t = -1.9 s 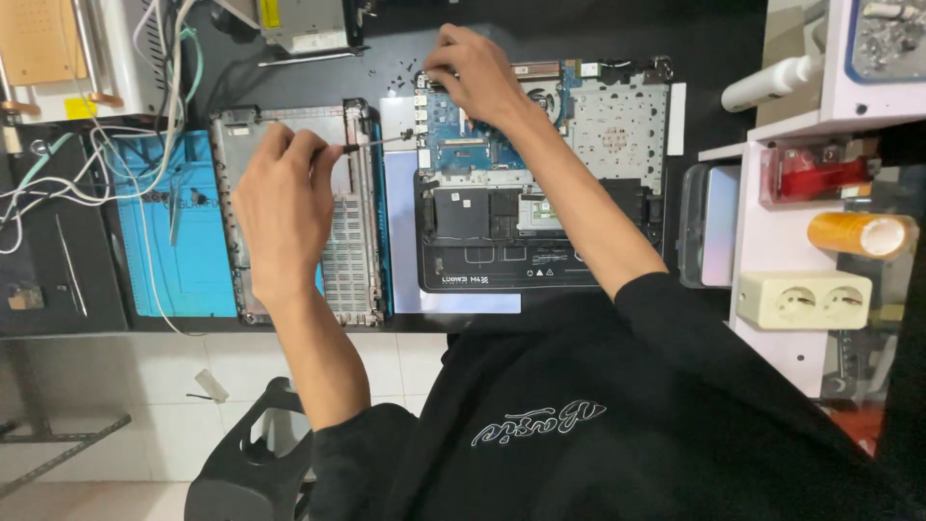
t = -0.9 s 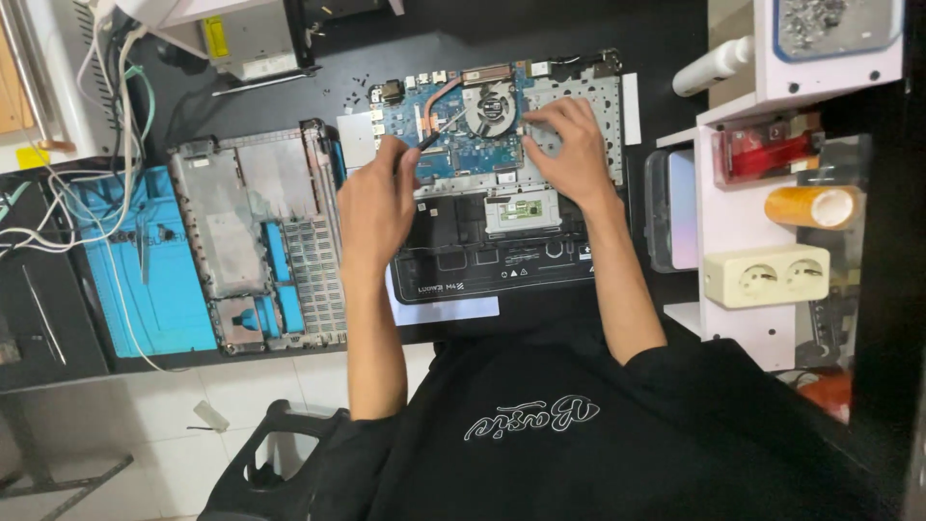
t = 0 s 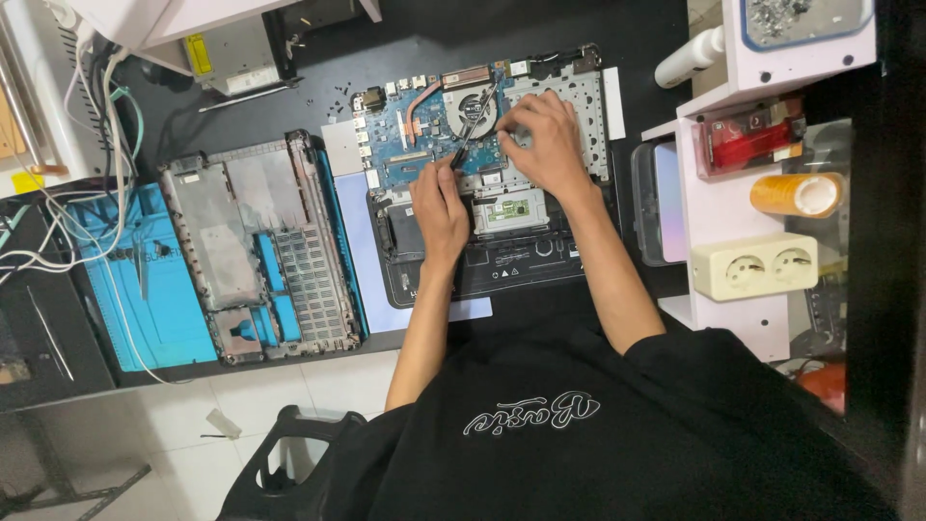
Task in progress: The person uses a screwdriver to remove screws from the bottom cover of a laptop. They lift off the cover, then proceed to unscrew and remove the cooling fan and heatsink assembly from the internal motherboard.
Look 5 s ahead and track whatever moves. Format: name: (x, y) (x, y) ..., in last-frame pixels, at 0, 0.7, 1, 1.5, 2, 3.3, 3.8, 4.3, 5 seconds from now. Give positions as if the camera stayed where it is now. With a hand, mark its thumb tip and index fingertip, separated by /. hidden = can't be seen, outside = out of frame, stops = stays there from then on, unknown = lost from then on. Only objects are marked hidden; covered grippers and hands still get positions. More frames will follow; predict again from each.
black-handled screwdriver: (462, 151) (463, 151) (459, 149) (441, 127) (438, 126) (425, 128) (427, 126) (429, 126) (453, 109)
left hand: (445, 168)/(454, 160) (446, 168)/(454, 161) (442, 169)/(451, 160) (436, 155)/(443, 133) (430, 158)/(445, 135) (420, 159)/(434, 134) (421, 159)/(434, 133) (423, 158)/(436, 136) (439, 120)/(437, 114)
right hand: (503, 137)/(502, 131) (500, 136)/(500, 132) (501, 138)/(504, 135) (505, 134)/(505, 105) (507, 123)/(512, 100) unknown

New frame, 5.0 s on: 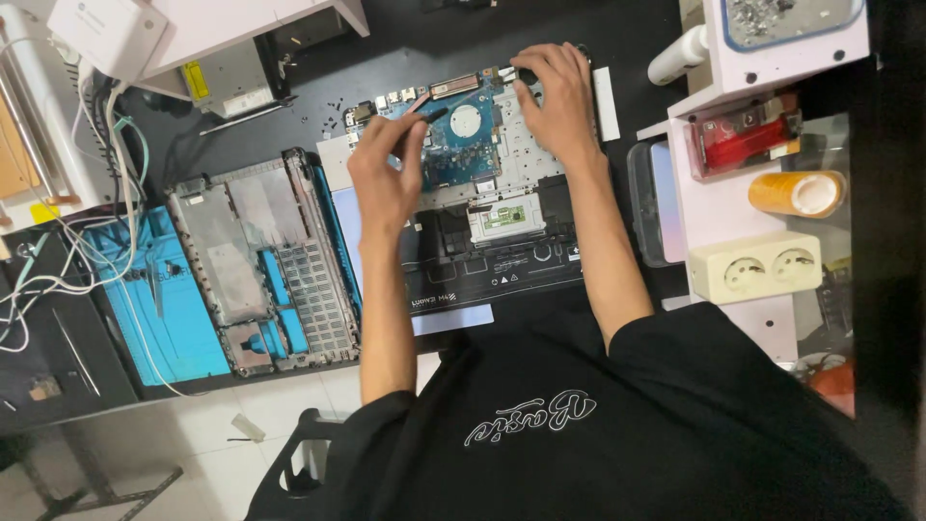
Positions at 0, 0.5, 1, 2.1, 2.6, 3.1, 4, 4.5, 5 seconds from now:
black-handled screwdriver: (437, 114) (466, 68) (471, 63) hidden hidden hidden hidden hidden hidden
left hand: (423, 127)/(422, 120) (457, 67)/(446, 69) (460, 58)/(450, 58) (491, 52)/(503, 46) (493, 47)/(502, 42) (504, 50)/(513, 40) (498, 27)/(506, 24) (499, 31)/(507, 22) (498, 25)/(507, 13)

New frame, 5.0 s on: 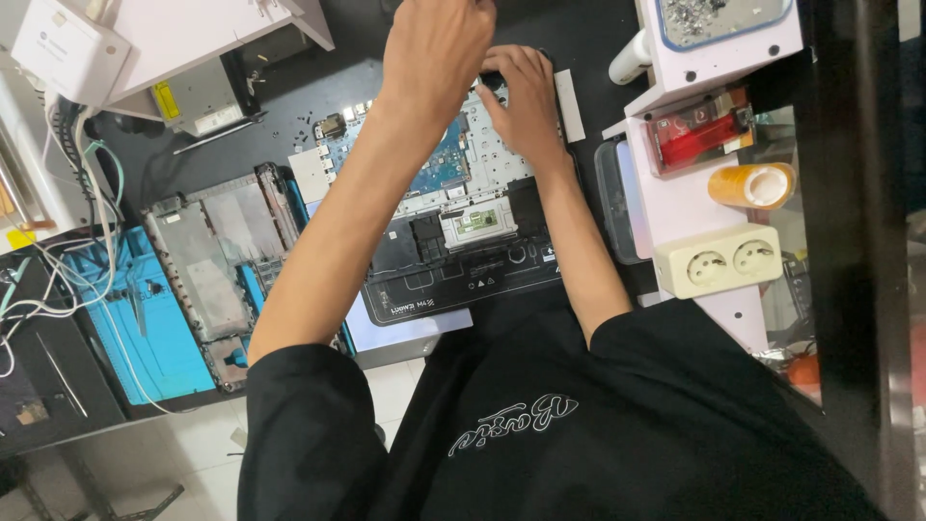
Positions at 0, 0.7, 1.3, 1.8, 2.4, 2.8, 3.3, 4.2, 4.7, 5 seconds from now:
black-handled screwdriver: hidden (430, 48) (404, 81) (297, 203) (293, 227) (337, 216) (356, 207) stops
left hand: (458, 29)/(466, 17) (414, 43)/(415, 27) (378, 75)/(365, 77) (293, 226)/(298, 224) (290, 250)/(295, 245) (337, 239)/(345, 238) (353, 228)/(356, 226) stops
right hand: (481, 86)/(483, 65) (480, 92)/(482, 68) (477, 88)/(480, 80) (375, 90)/(376, 82) (326, 93)/(310, 83) (477, 91)/(467, 61) (485, 72)/(478, 56) unknown

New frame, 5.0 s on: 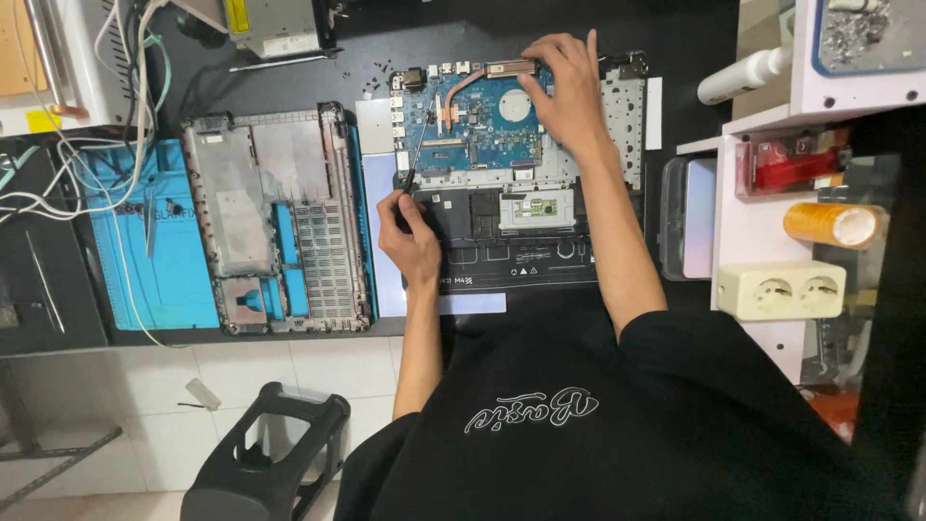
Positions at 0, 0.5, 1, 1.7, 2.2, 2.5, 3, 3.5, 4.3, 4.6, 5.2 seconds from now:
black-handled screwdriver: (411, 174) (401, 142) (407, 132) hidden hidden hidden hidden hidden (455, 81) (446, 78) (410, 137)
left hand: (405, 196)/(403, 192) (382, 153)/(378, 152) (389, 139)/(386, 136) (440, 71)/(445, 71) (455, 63)/(463, 46) (463, 63)/(466, 48) (457, 63)/(456, 50) (456, 64)/(458, 50) (429, 68)/(433, 57) (439, 72)/(424, 63) (396, 150)/(398, 155)
right hand: (522, 79)/(525, 57) (520, 77)/(525, 57) (519, 77)/(524, 58) (517, 79)/(520, 55) (498, 97)/(502, 68) (476, 122)/(481, 108) (477, 120)/(480, 107) (477, 122)/(481, 108) (479, 121)/(481, 104) (481, 114)/(483, 103) (519, 63)/(519, 54)

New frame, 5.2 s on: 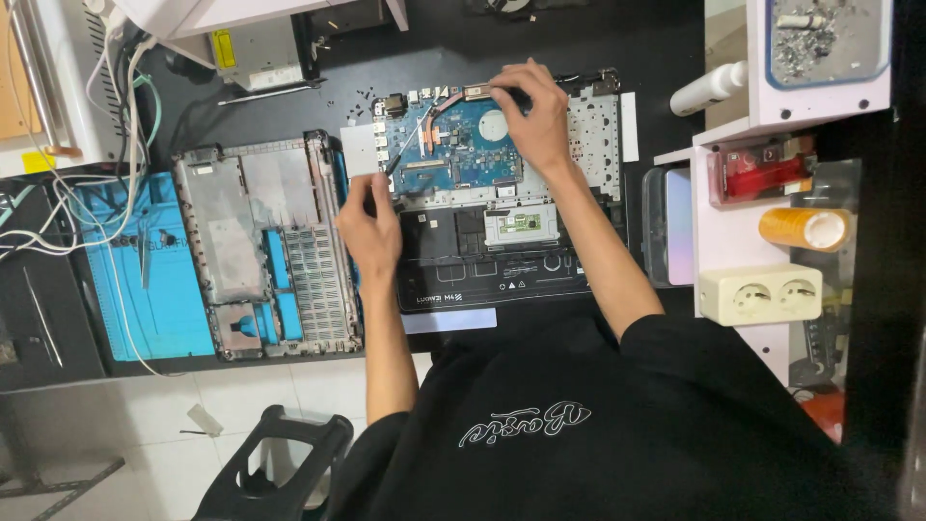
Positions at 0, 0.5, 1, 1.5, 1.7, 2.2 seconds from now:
black-handled screwdriver: (394, 164) (391, 199) (365, 203) (358, 149) (362, 141) (367, 137)
left hand: (379, 176)/(382, 180) (382, 221)/(384, 219) (357, 225)/(361, 224) (342, 162)/(340, 162) (347, 148)/(344, 150) (353, 143)/(345, 152)
right hand: (496, 90)/(495, 81) (402, 61)/(403, 55) (387, 73)/(381, 61) (497, 110)/(501, 70) stops

